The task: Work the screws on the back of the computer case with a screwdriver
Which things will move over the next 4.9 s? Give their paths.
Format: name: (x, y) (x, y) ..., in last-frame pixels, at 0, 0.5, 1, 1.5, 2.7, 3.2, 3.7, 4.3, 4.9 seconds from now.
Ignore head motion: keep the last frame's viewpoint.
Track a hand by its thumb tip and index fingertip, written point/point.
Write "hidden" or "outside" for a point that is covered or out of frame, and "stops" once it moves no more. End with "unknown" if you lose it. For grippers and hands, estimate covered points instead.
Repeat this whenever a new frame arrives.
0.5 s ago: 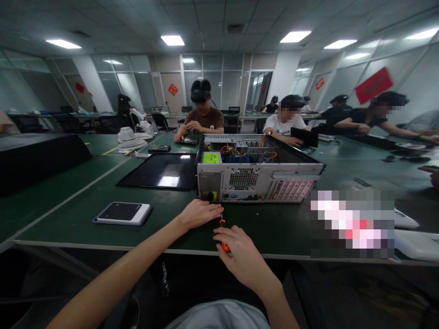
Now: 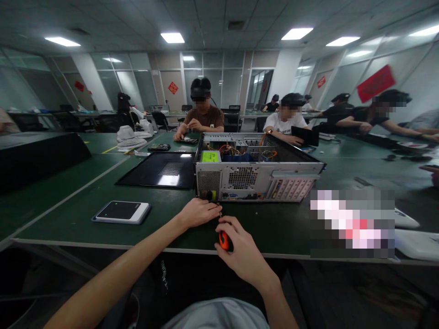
orange and black screwdriver: (223, 234) (220, 233) (222, 232) (220, 231) (220, 230) (224, 229) (220, 226) (258, 211) (258, 211)
left hand: (218, 213)/(219, 209) (222, 211)/(226, 207) (224, 204)/(243, 192) (224, 203)/(240, 189) (222, 204)/(240, 188) (222, 204)/(240, 188) (222, 204)/(240, 189) (217, 202)/(222, 194) (220, 204)/(213, 207)
right hand: (219, 245)/(214, 235) (214, 253)/(213, 237) (218, 252)/(216, 239) (217, 248)/(212, 232) (217, 241)/(212, 229) (215, 242)/(215, 229) (220, 237)/(218, 214) (279, 212)/(268, 207) (280, 212)/(269, 207)

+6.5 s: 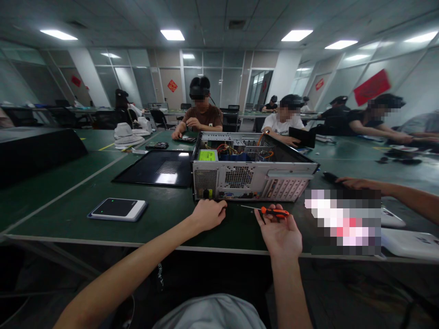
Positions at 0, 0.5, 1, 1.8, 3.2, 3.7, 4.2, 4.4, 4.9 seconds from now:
left hand: (223, 209)/(223, 206) (223, 205)/(215, 207) (228, 210)/(227, 208) (240, 201)/(239, 202) (238, 202)/(235, 197) (239, 202)/(236, 198) (239, 202)/(237, 200) (239, 205)/(237, 204) (232, 201)/(235, 201)
right hand: (288, 213)/(281, 208) (286, 212)/(278, 207) (286, 211)/(279, 207) (285, 211)/(281, 207) (288, 211)/(280, 206) (289, 210)/(281, 207) (295, 206)/(282, 210) (293, 206)/(282, 207) (285, 210)/(281, 204)

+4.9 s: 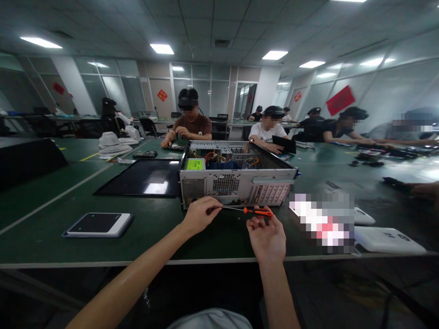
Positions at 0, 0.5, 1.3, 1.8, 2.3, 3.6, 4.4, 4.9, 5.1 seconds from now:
orange and black screwdriver: (251, 211) (231, 207) (173, 208) (176, 205) (177, 204) (176, 203) (178, 204) (181, 204) (184, 200)
left hand: (220, 208)/(222, 208) (201, 193)/(207, 187) (184, 181)/(176, 170) (185, 181)/(173, 170) unknown
right hand: (270, 214)/(266, 209) (248, 217)/(246, 214) (167, 230)/(172, 217) (165, 224)/(174, 212) (167, 220)/(167, 203) (174, 220)/(172, 199) (174, 221)/(173, 204) (173, 218)/(179, 199) (183, 213)/(177, 202)

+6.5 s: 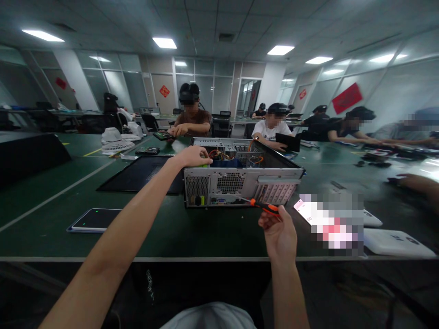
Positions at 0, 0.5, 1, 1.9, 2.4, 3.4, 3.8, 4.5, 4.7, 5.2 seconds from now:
orange and black screwdriver: (261, 205) (279, 210) (277, 210) (262, 213) (262, 213) (231, 225) (215, 237) (211, 236) stops
left hand: (211, 162)/(206, 161) (238, 199)/(237, 198) (239, 219)/(239, 221) (223, 209)/(227, 200) (226, 207)/(226, 198) (206, 206)/(211, 203) (202, 210)/(215, 204) (197, 198)/(206, 190) (191, 191)/(196, 186) (208, 154)/(205, 150)
right hand: (278, 206)/(268, 209) (297, 216)/(286, 214) (297, 215)/(285, 213) (283, 213)/(272, 212) (282, 213)/(271, 212) (233, 236)/(227, 226) (205, 254)/(206, 238) (200, 251)/(201, 238) (199, 253)/(200, 239) (200, 251)/(198, 240)

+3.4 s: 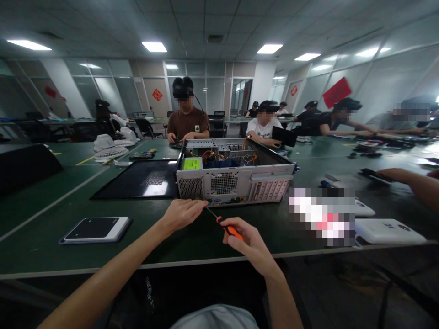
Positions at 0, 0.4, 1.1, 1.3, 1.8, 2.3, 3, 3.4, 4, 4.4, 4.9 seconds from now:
orange and black screwdriver: (225, 225) (211, 238) (207, 237) (205, 238) (205, 236) (206, 237) (203, 239) (203, 237) stops
left hand: (200, 207)/(206, 204) (197, 211)/(210, 204) (191, 200)/(199, 191) (185, 193)/(189, 187) (200, 155)/(197, 151) (207, 159)/(198, 159) (207, 164)/(198, 158) (207, 164)/(199, 157) (210, 164)/(197, 155) (209, 165)/(198, 158) (208, 165)/(198, 159)
right hand: (227, 236)/(221, 225) (201, 255)/(202, 239) (196, 253)/(197, 239) (195, 255)/(196, 241) (197, 252)/(194, 242) (198, 255)/(196, 243) (201, 264)/(196, 250) (195, 255)/(198, 240) (193, 254)/(197, 235) (193, 264)/(197, 237) (199, 256)/(197, 242)

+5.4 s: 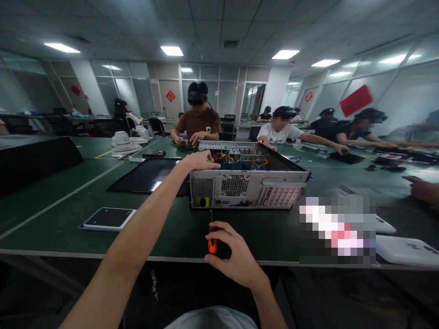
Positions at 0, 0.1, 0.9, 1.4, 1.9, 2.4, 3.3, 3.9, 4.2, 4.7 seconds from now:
orange and black screwdriver: (212, 236) (212, 236) (215, 234) (214, 235) (213, 235) (213, 235) (214, 236) (217, 234) (227, 227) (223, 208)
right hand: (207, 257)/(205, 241) (207, 257)/(205, 239) (209, 256)/(208, 245) (209, 251)/(213, 246) (206, 248)/(207, 238) (210, 244)/(206, 237) (218, 251)/(204, 244) (216, 237)/(212, 233) (226, 228)/(222, 228) (221, 209)/(216, 209)

